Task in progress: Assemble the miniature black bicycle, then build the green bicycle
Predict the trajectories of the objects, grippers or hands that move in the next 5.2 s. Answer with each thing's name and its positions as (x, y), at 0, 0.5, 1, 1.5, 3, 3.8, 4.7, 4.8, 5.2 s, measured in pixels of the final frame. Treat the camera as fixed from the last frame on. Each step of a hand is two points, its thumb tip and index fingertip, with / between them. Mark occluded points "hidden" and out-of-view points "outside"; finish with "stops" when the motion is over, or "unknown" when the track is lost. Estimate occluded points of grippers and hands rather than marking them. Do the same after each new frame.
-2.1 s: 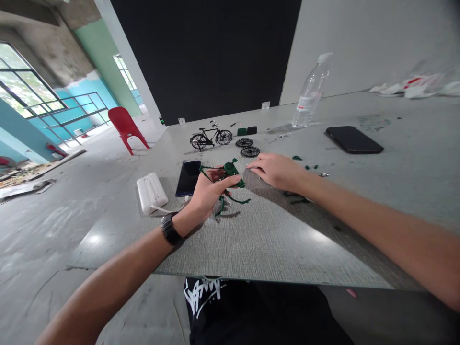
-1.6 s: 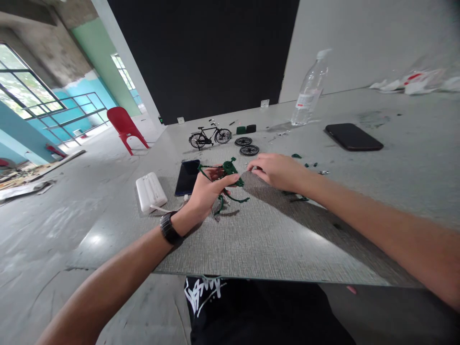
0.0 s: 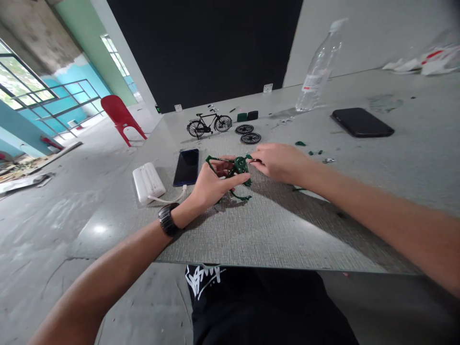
green miniature bicycle frame: (236, 168) (236, 168) (240, 173) (247, 181) (231, 164) (225, 162) (220, 158) stops
small metal screwdriver: (257, 161) (257, 162) (257, 163) (254, 164) (266, 149) (253, 163) (251, 167) stops
left hand: (254, 174)/(244, 167) (255, 176)/(245, 169) (256, 183)/(249, 170) (261, 191)/(260, 176) (243, 169)/(237, 159) (239, 165)/(231, 157) (233, 161)/(225, 155) stops
right hand: (252, 163)/(255, 168) (253, 163)/(255, 168) (252, 164)/(249, 168) (249, 171)/(242, 172) (250, 146)/(244, 143) (240, 161)/(243, 161) (249, 167)/(242, 169) stops

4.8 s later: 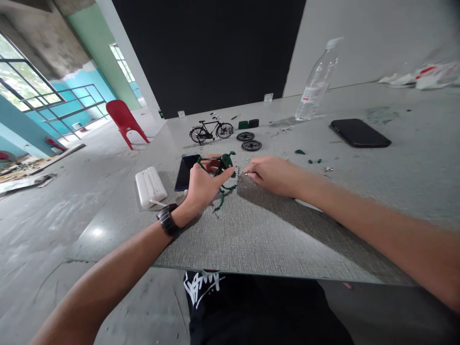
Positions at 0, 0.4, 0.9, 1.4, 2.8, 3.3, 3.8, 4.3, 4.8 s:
small metal screwdriver: (252, 173) (250, 173) (263, 159) (251, 165) (249, 164) (248, 162) (252, 168) stops
right hand: (249, 173)/(243, 175) (251, 172)/(244, 175) (247, 159)/(243, 161) (239, 162)/(234, 162) (239, 163)/(242, 163) (241, 161)/(245, 159) (240, 164)/(245, 162) (242, 164)/(246, 163) (236, 167)/(241, 165)

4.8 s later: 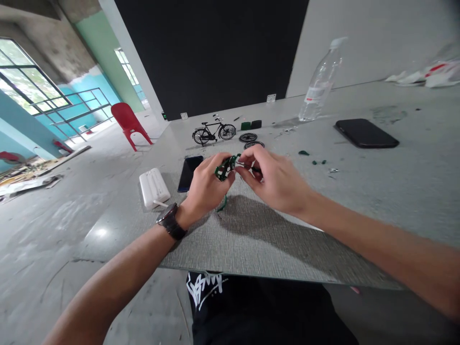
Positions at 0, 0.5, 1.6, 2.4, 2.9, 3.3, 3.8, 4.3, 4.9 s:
green miniature bicycle frame: (226, 168) (230, 172) (225, 167) (219, 160) (220, 161) (222, 163) (221, 162) (196, 152) (205, 155)
small metal screwdriver: (252, 169) (254, 165) (263, 164) (277, 159) (279, 167) stops
left hand: (231, 170)/(235, 160) (234, 173)/(237, 164) (235, 168)/(229, 152) (233, 160)/(226, 160) (234, 162)/(226, 162) (235, 164)/(227, 165) (237, 164)/(228, 165) (207, 146)/(201, 151) (217, 151)/(208, 157)
right hand: (239, 168)/(244, 167) (234, 165)/(246, 170) (243, 161)/(242, 159) (265, 160)/(264, 156) (281, 140)/(283, 142) (311, 148)/(313, 146) (292, 155)/(294, 155) (281, 153)/(277, 153) (265, 158)/(262, 149)

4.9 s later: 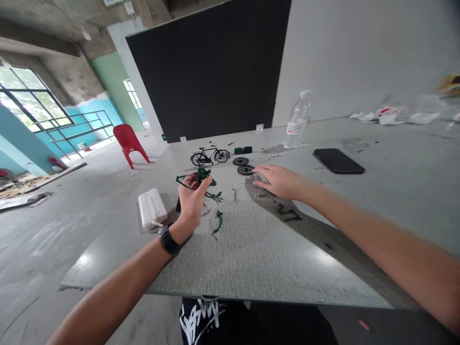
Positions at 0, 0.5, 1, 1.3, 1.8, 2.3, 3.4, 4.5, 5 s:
green miniature bicycle frame: (202, 178) (203, 179) (207, 182) (208, 182) (209, 180) (210, 180) stops
black spoked miniature wheel: (241, 161) (241, 161) (241, 161) (241, 161) (241, 161) (241, 161) (240, 161) (244, 157) (242, 172)
left hand: (212, 175)/(204, 180) (214, 177)/(207, 180) (218, 180)/(214, 181) (219, 180)/(215, 180) (219, 181)/(213, 179) (220, 181)/(215, 179) (222, 182)/(216, 180) stops
right hand: (255, 181)/(252, 172) (253, 172)/(253, 171) (254, 198)/(259, 198) (250, 197)/(255, 198) (230, 192)/(235, 193) (236, 165)/(236, 165) (241, 159)/(240, 160) (238, 158)/(240, 151) (232, 174)/(236, 166)

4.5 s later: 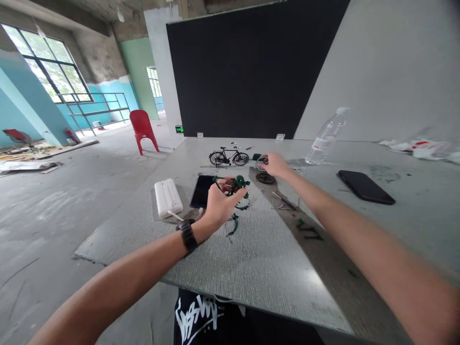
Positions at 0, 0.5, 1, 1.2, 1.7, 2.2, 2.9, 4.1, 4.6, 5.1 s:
green miniature bicycle frame: (237, 184) (238, 185) (238, 184) (241, 185) (244, 186) (244, 189) (245, 190) (246, 191) (249, 197) (250, 201)
black spoked miniature wheel: (264, 164) (270, 181) (256, 194) (257, 196) (258, 196) (258, 195) (258, 196) (257, 195) (257, 198) (256, 202)
left hand: (247, 187)/(242, 184) (250, 188)/(243, 185) (251, 187)/(242, 185) (253, 190)/(246, 189) (253, 192)/(249, 191) (255, 195)/(249, 191) (255, 197)/(248, 192) (256, 199)/(252, 195) (259, 207)/(257, 198) (258, 210)/(256, 199)
right hand: (258, 164)/(260, 157) (260, 180)/(262, 173) (247, 191)/(245, 181) (248, 191)/(248, 192) (248, 192)/(245, 192) (249, 193)/(248, 195) (249, 194)/(256, 197) (251, 191)/(251, 181) (250, 199)/(248, 186) (253, 203)/(246, 191)

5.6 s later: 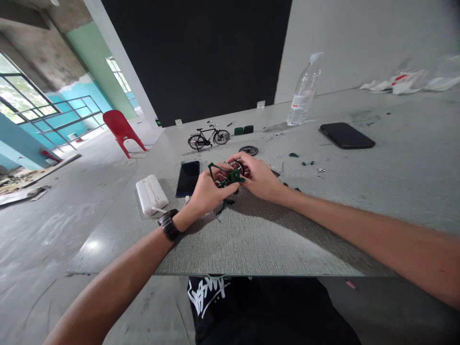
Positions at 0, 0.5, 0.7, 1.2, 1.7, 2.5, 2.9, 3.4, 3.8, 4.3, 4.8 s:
green miniature bicycle frame: (230, 175) (229, 176) (229, 176) (221, 168) (218, 164) (217, 163) (216, 162) (212, 159) (211, 160) (214, 163) (210, 159)
black spoked miniature wheel: (234, 172) (234, 173) (234, 172) (232, 165) (232, 157) (235, 163) (236, 161) (224, 171) (223, 172) (223, 177) (221, 170)
left hand: (240, 184)/(236, 173) (240, 183)/(235, 173) (240, 183)/(236, 173) (232, 169)/(227, 165) (228, 166)/(219, 159) (228, 165)/(220, 160) (226, 162)/(218, 160) (222, 158)/(212, 157) (222, 158)/(211, 156) (224, 161)/(213, 158) (218, 156)/(211, 161)
right hand: (233, 176)/(228, 165) (235, 176)/(228, 166) (233, 177)/(226, 156) (230, 164)/(226, 149) (231, 160)/(227, 145) (230, 163)/(226, 152) (230, 161)/(225, 149) (227, 167)/(230, 161) (227, 173)/(233, 163) (225, 177)/(233, 168) (218, 187)/(218, 155)

